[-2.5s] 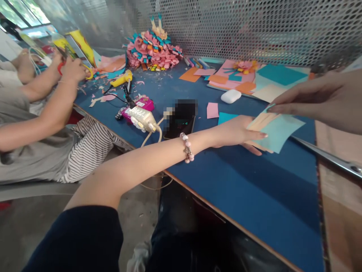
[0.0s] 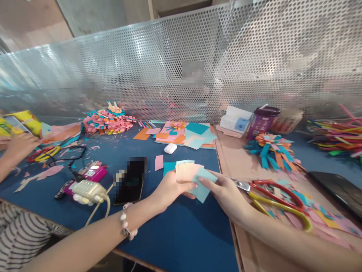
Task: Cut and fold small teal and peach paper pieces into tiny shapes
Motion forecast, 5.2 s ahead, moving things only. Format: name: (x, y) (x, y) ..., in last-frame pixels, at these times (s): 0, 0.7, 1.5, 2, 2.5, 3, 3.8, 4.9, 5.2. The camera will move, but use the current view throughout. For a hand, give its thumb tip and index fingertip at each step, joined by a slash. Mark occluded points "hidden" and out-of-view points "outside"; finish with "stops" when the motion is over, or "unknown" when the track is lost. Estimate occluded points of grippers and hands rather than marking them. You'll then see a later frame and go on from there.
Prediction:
stack of peach and pale teal paper squares: (188, 174) (188, 178) (190, 179) (193, 181) (195, 183) (200, 195) (200, 194) (188, 197) (188, 197)
pale teal paper square: (204, 184) (205, 183) (208, 183) (209, 182) (206, 183) (202, 193) (201, 191) (205, 173) (207, 174)
left hand: (200, 185)/(202, 173) (194, 178)/(198, 179) (197, 180)/(199, 177) (194, 176)/(199, 174) (204, 188)/(207, 179) (205, 205)/(214, 191) (209, 200)/(213, 196) (203, 169)/(202, 166) (205, 170)/(205, 168)
right hand: (201, 177)/(195, 173) (205, 175)/(200, 177) (207, 175)/(206, 173) (209, 174)/(211, 169) (207, 177)/(206, 167) (196, 202)/(195, 173) (209, 189)/(210, 186) (213, 164)/(210, 162) (217, 165)/(209, 165)

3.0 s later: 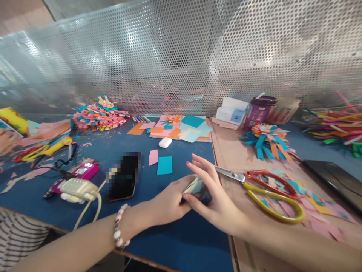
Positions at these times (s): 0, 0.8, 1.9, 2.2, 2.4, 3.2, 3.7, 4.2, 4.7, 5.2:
stack of peach and pale teal paper squares: (194, 188) (194, 187) (182, 189) stops
pale teal paper square: (195, 186) (195, 184) (199, 165) (201, 166) (199, 174) (201, 173) (198, 175) stops
left hand: (198, 198)/(208, 183) (202, 192)/(207, 188) (197, 162)/(197, 159) (198, 163)/(200, 161) (199, 171)/(199, 166) (206, 184)/(206, 167) (204, 183)/(204, 171) (200, 179)/(199, 172) stops
right hand: (190, 195)/(187, 166) (202, 182)/(203, 178) (207, 156)/(205, 155) (211, 157)/(204, 158) (207, 165)/(199, 165) (202, 167)/(198, 162) stops

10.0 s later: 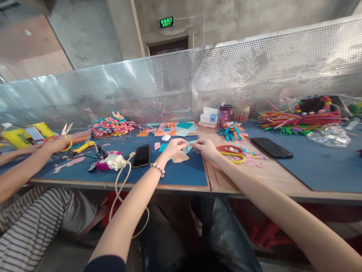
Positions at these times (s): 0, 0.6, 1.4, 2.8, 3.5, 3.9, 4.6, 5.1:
right hand: (192, 144)/(191, 144) (190, 147)/(190, 148) (190, 148)/(190, 150) (189, 152)/(190, 153) (189, 152)/(190, 153) (189, 149)/(189, 151) (192, 143)/(192, 144) (194, 142)/(193, 143)

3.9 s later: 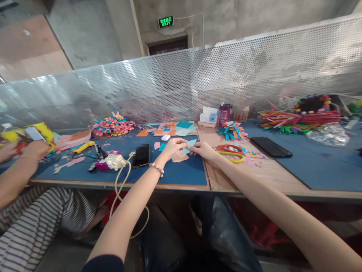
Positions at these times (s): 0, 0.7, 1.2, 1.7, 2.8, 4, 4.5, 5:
left hand: (189, 144)/(188, 144) (188, 144)/(188, 144) (189, 145)/(188, 145) (190, 148)/(189, 148) (190, 145)/(189, 141) (183, 137)/(186, 141) (184, 139)/(188, 138) (185, 140)/(187, 140)
right hand: (188, 148)/(189, 150) (192, 143)/(191, 144) (193, 142)/(193, 143) (192, 141)/(192, 141) (191, 142)/(191, 141) (190, 143)/(189, 140) (190, 143)/(189, 141) (189, 144)/(189, 143)

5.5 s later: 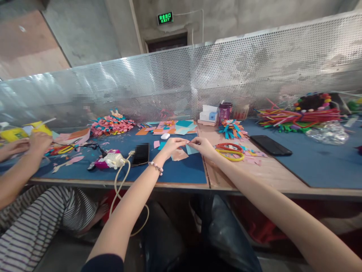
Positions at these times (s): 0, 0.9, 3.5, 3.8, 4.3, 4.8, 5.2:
pale teal paper square: (191, 149) (193, 151) (180, 129) (176, 126) (178, 127) (182, 129) (182, 129)
scissors with red and yellow handles: (227, 151) (227, 151) (211, 134) (206, 133) (209, 140) stops
left hand: (188, 142)/(189, 141) (191, 146)/(191, 143) (178, 134)/(178, 130) (175, 133)/(175, 129) (178, 133)/(177, 130) (186, 136)/(183, 134) (185, 136)/(180, 135)
right hand: (189, 143)/(189, 143) (192, 145)/(192, 143) (209, 137)/(209, 143) (200, 137)/(200, 134) (205, 142)/(206, 142) (206, 147)/(205, 145) (206, 146)/(207, 146)

